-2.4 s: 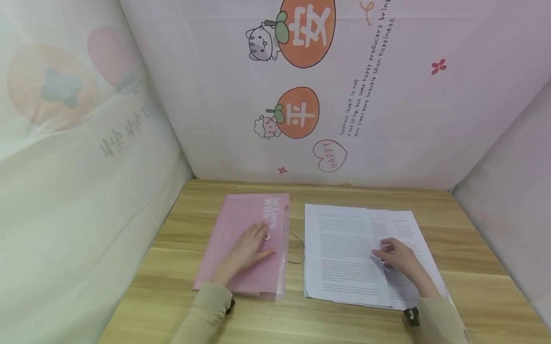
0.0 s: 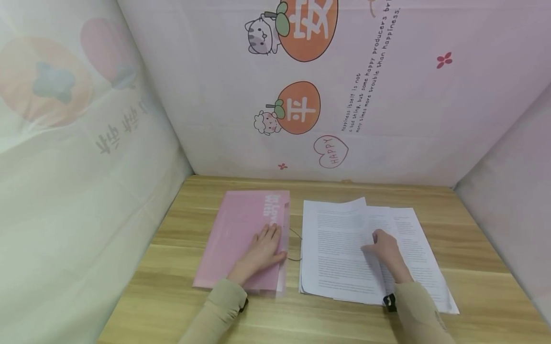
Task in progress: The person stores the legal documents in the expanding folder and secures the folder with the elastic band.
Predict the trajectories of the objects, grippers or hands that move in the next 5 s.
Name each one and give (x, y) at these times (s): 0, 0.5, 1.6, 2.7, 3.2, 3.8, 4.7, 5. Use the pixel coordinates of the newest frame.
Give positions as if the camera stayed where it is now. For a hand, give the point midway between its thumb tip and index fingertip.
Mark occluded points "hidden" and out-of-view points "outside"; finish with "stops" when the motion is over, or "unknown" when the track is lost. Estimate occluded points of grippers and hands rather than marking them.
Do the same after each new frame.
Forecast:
white printed document: (341, 248) (342, 248) (343, 246) (347, 239) (344, 236) (333, 231) (321, 228) (315, 228)
left hand: (288, 240) (286, 237) (288, 234) (273, 223) (270, 223) (267, 221) stops
right hand: (374, 246) (376, 243) (384, 237) (389, 233) (385, 230) (374, 224) (359, 220) (354, 220)

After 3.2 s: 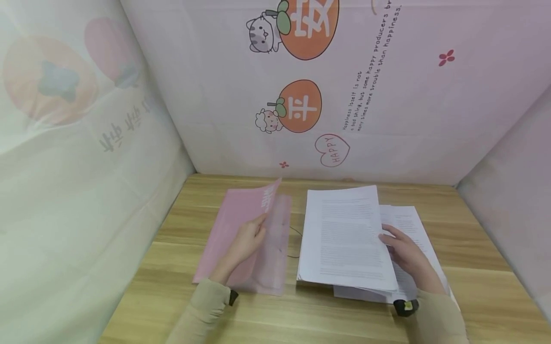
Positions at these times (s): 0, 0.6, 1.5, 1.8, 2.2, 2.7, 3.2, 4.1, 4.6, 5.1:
white printed document: (344, 235) (334, 230) (321, 226) (316, 227) (310, 228) (305, 231) (301, 232) (297, 233) (297, 231) (298, 228)
right hand: (386, 229) (375, 223) (360, 219) (355, 219) (348, 219) (344, 220) (339, 221) (335, 220) stops

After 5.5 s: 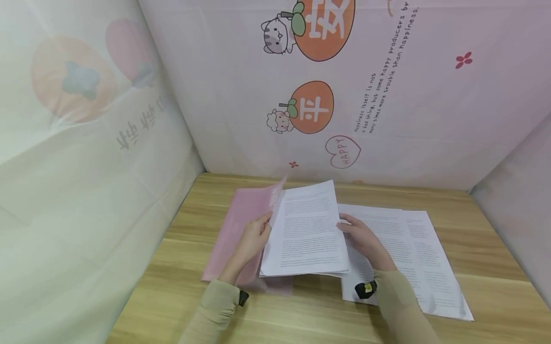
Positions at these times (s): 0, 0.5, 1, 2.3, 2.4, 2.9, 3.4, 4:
white printed document: (305, 229) (299, 233) (297, 234) (289, 234) (288, 234) (284, 233) stops
right hand: (342, 218) (336, 222) (333, 223) (326, 228) (325, 228) (319, 226) (318, 231) (314, 228)

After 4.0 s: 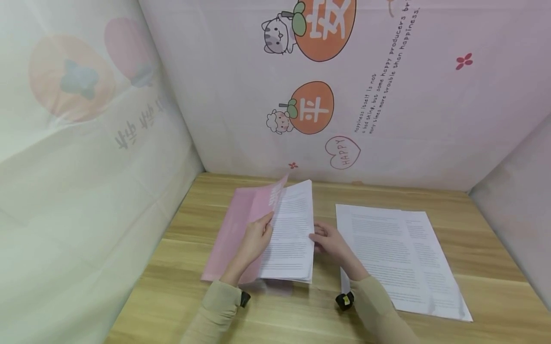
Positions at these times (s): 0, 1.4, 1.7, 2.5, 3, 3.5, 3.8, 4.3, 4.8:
right hand: (314, 229) (302, 227) (298, 226) (289, 226) (286, 227) (283, 227) (291, 227) (304, 227) (325, 229)

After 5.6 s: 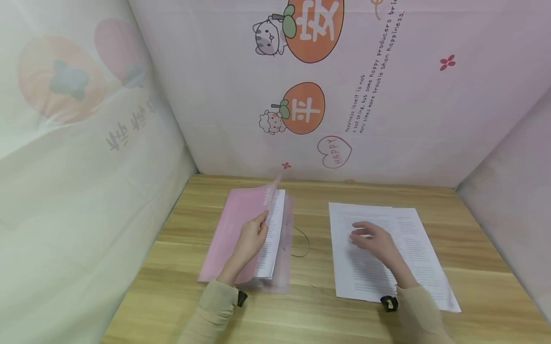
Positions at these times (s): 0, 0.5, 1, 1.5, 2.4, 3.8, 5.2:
right hand: (357, 232) (381, 236) (399, 243) (408, 248) (409, 256) (405, 255) (419, 249)

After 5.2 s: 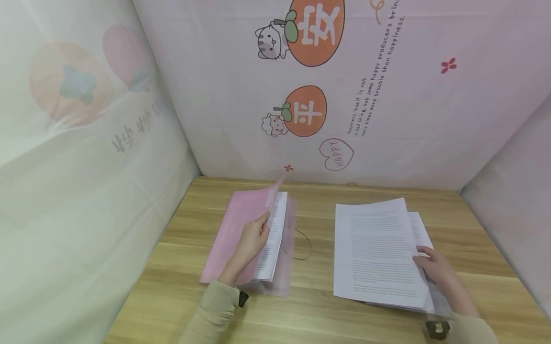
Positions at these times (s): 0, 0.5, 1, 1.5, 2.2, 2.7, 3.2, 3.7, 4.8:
white printed document: (377, 251) (377, 249) (375, 247) (373, 245) (359, 240) (349, 237) (341, 237) (329, 236) (321, 236)
right hand: (422, 251) (423, 249) (421, 249) (418, 248) (403, 244) (393, 240) (383, 240) (371, 238) (360, 237)

